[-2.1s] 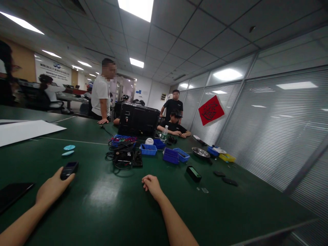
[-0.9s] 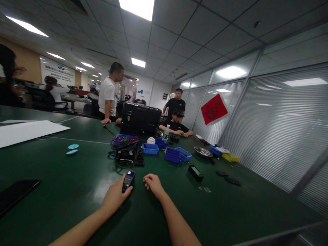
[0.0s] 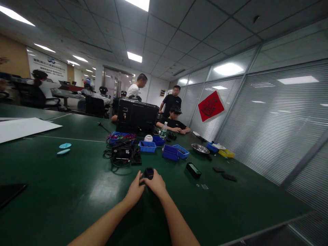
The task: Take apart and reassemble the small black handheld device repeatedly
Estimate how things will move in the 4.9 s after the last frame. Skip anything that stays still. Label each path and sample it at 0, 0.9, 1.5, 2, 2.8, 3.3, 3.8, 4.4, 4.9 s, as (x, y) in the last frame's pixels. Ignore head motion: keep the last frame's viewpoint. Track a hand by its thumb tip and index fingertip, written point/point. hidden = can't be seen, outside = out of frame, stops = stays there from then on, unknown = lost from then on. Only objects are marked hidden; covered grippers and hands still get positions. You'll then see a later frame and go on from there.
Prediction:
black handheld device casing: (151, 176) (165, 169) (166, 169) (162, 163) (154, 176) (149, 175) (148, 176) (149, 177) (150, 173)
green circuit board with small screen: hidden hidden hidden hidden (167, 169) (161, 170) stops
left hand: (144, 186)/(141, 170) (140, 184)/(139, 171) (140, 184)/(140, 172) (140, 184)/(140, 173) (151, 185)/(151, 172) (151, 184)/(152, 181) (150, 184)/(151, 181) (149, 183)/(150, 177) (151, 186)/(152, 173)

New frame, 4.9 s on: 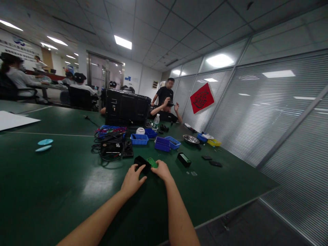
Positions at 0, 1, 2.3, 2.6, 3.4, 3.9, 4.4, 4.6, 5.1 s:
black handheld device casing: (142, 165) (142, 164) (142, 165) (141, 165) (138, 164) (145, 161) (142, 165) (136, 163) (130, 165)
green circuit board with small screen: (152, 163) (145, 157) (144, 162) (142, 163) hidden hidden hidden hidden hidden
left hand: (143, 177)/(144, 165) (135, 171)/(135, 165) (135, 171)/(135, 164) (135, 171)/(134, 164) (131, 170)/(131, 161) (131, 170)/(130, 162) (131, 169)/(130, 161) (135, 166)/(131, 160) (133, 171)/(127, 160)
right hand: (153, 169)/(155, 165) (146, 162)/(149, 156) (144, 167)/(148, 164) (143, 168)/(146, 163) (139, 169)/(144, 160) (146, 167)/(149, 161) (148, 160)/(147, 159) (141, 165)/(140, 163) (140, 165)/(139, 165)

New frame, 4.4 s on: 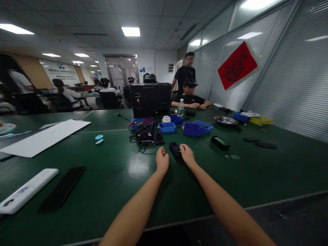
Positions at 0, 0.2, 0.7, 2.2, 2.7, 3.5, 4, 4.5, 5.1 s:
black handheld device casing: (175, 150) (170, 150) (165, 151) (105, 153) (126, 154) (153, 155) (172, 151) (191, 144) (196, 137)
left hand: (166, 154)/(164, 148) (169, 152)/(164, 147) (168, 157)/(160, 147) (111, 154)/(99, 153) (130, 156)/(120, 152) (159, 161)/(148, 151) (171, 165)/(168, 149) (167, 161)/(164, 150) (167, 161)/(166, 151)
right hand: (181, 146)/(179, 145) (175, 150)/(173, 149) (174, 151)/(172, 151) (172, 152)/(171, 152) (172, 152)/(171, 152) (171, 153)/(170, 153) (172, 155)/(174, 146) (190, 147)/(196, 143) (194, 140)/(200, 138)

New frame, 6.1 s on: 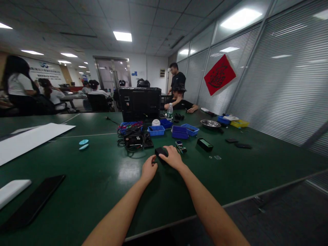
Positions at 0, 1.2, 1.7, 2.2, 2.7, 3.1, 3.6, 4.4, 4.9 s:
black handheld device casing: (161, 153) (164, 153) (163, 154) (160, 157) (164, 160) stops
green circuit board with small screen: (180, 146) (171, 148) (171, 149) (168, 153) (170, 153) (170, 140) (164, 156) stops
left hand: (155, 164)/(156, 156) (164, 163)/(165, 155) (165, 164)/(167, 157) (156, 162)/(154, 148) (161, 165)/(158, 152) (160, 165)/(156, 152) (160, 164)/(155, 150) stops
right hand: (161, 154)/(164, 147) (172, 149)/(177, 147) (170, 153)/(173, 148) (171, 157)/(168, 150) (173, 157)/(170, 150) (174, 146)/(173, 139) (169, 160)/(166, 153) stops

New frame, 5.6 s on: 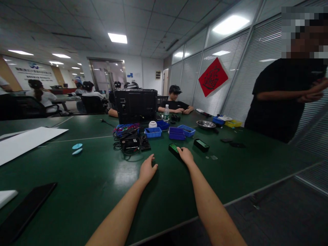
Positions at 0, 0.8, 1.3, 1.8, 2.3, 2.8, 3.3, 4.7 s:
black handheld device casing: (175, 151) (168, 151) (176, 147) (173, 150) (173, 150) (172, 150) (163, 153) (146, 158)
left hand: (156, 165)/(153, 155) (156, 165)/(154, 155) (156, 165)/(154, 155) (156, 165)/(154, 155) (156, 165)/(154, 155) (156, 164)/(154, 155) (155, 164)/(154, 155) (146, 165)/(145, 155)
right hand: (177, 147)/(180, 149) (166, 155)/(171, 150) (178, 151)/(179, 147) (172, 153)/(178, 146) (173, 155)/(178, 149) (169, 153)/(176, 146) (163, 155)/(166, 150) (164, 157)/(161, 158)

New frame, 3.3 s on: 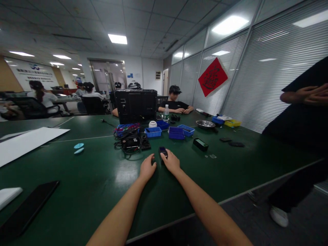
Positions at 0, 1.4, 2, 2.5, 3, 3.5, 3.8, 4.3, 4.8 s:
black handheld device casing: (163, 152) (146, 158) (110, 162) (75, 166) (91, 165) (130, 163) (146, 160) (161, 154) (171, 150)
left hand: (155, 163)/(154, 155) (146, 164)/(145, 154) (111, 168)/(107, 160) (79, 169)/(70, 165) (95, 169)/(89, 163) (131, 169)/(129, 160) (147, 165)/(146, 156) (162, 158)/(155, 152) (158, 158)/(154, 153)
right hand: (163, 154)/(166, 150) (163, 156)/(161, 157) (163, 157)/(161, 158) (163, 157)/(161, 158) (163, 158)/(161, 158) (163, 158)/(160, 158) (163, 158)/(160, 158) (164, 153)/(164, 151) (171, 154)/(175, 149)

